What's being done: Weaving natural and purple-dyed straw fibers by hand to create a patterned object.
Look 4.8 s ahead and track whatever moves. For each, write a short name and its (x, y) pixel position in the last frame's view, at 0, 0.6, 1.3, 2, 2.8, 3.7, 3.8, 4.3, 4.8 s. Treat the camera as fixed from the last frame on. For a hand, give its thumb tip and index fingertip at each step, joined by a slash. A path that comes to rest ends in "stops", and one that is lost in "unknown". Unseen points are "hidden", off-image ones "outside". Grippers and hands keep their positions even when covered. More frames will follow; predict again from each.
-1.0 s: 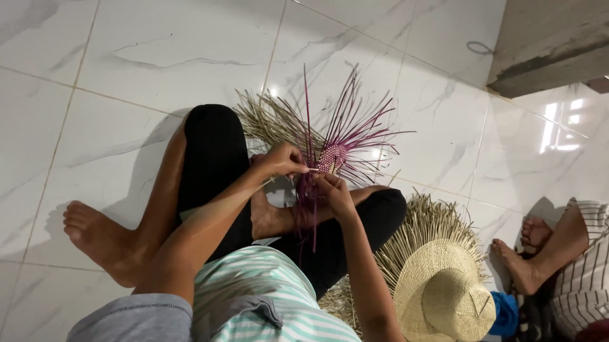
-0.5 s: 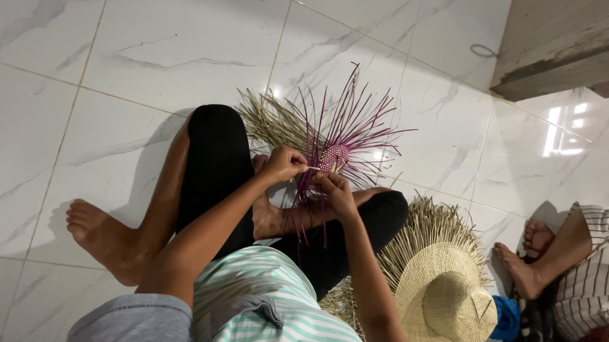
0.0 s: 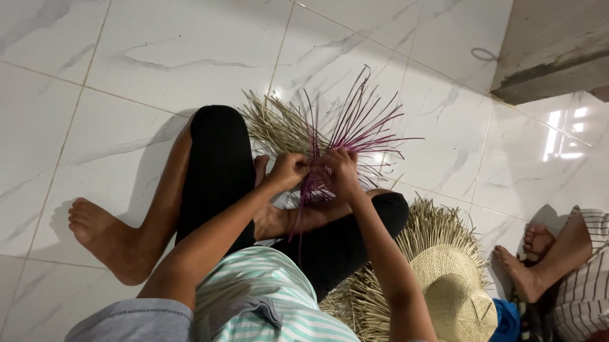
purple and natural straw weaving: (333, 159) (332, 160) (332, 161) (333, 161) (334, 159) (332, 161) (332, 161) (336, 158) (342, 168)
left hand: (310, 170)/(309, 165) (312, 171)/(310, 170) (312, 170)/(316, 170) (317, 171)/(317, 167) (319, 171)/(316, 169) (312, 171)/(307, 181) (314, 168)/(310, 174) (322, 171)/(316, 167) (273, 150)/(297, 160)
right hand: (312, 169)/(316, 166) (318, 170)/(319, 167) (316, 169)/(324, 165) (320, 164)/(329, 164) (320, 165)/(327, 160) (321, 161)/(323, 162) (322, 164)/(321, 161) (321, 168)/(325, 166) (275, 192)/(277, 191)

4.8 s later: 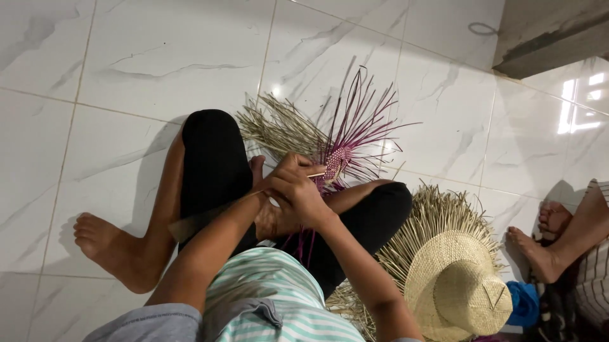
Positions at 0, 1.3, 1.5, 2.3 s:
left hand: (264, 150)/(288, 159) (309, 169)/(308, 166) stops
right hand: (265, 192)/(267, 191) (317, 173)/(316, 179) (316, 173)/(315, 178) (314, 170)/(315, 164)

